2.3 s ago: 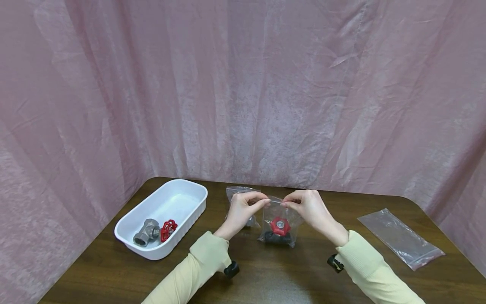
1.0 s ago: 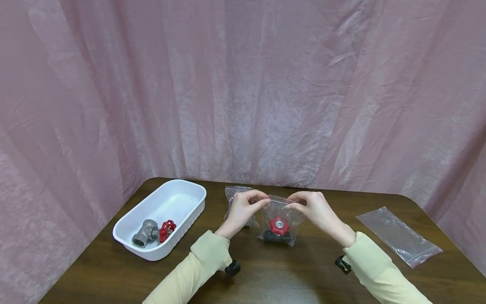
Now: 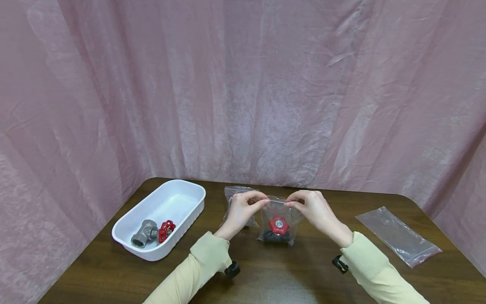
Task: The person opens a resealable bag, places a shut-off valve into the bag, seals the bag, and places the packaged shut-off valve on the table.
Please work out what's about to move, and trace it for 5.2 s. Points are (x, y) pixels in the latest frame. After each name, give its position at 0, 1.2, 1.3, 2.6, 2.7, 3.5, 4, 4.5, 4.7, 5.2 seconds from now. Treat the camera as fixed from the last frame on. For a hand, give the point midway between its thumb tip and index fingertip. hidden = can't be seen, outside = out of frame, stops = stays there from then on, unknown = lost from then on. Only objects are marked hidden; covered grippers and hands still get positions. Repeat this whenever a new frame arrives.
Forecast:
right hand: (283, 204) (283, 203) (284, 203) (284, 203) (285, 203) (289, 202) (292, 203) (292, 204) (292, 204) (296, 202)

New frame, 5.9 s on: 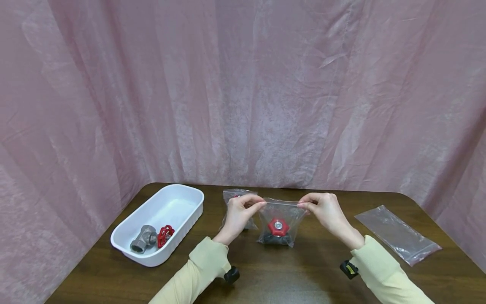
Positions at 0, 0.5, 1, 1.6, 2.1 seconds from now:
left hand: (262, 202) (264, 203) (272, 212) (271, 210) (270, 204)
right hand: (296, 204) (296, 204) (298, 204) (323, 205) (359, 206)

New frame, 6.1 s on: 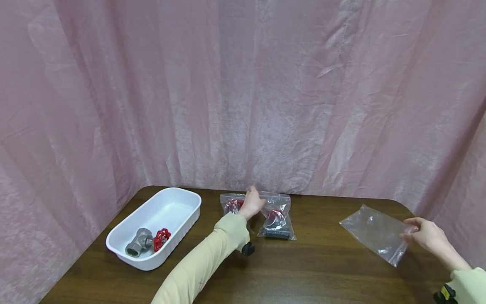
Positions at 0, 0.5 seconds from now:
empty clear resealable bag: (377, 234) (369, 223)
right hand: (400, 226) (389, 212)

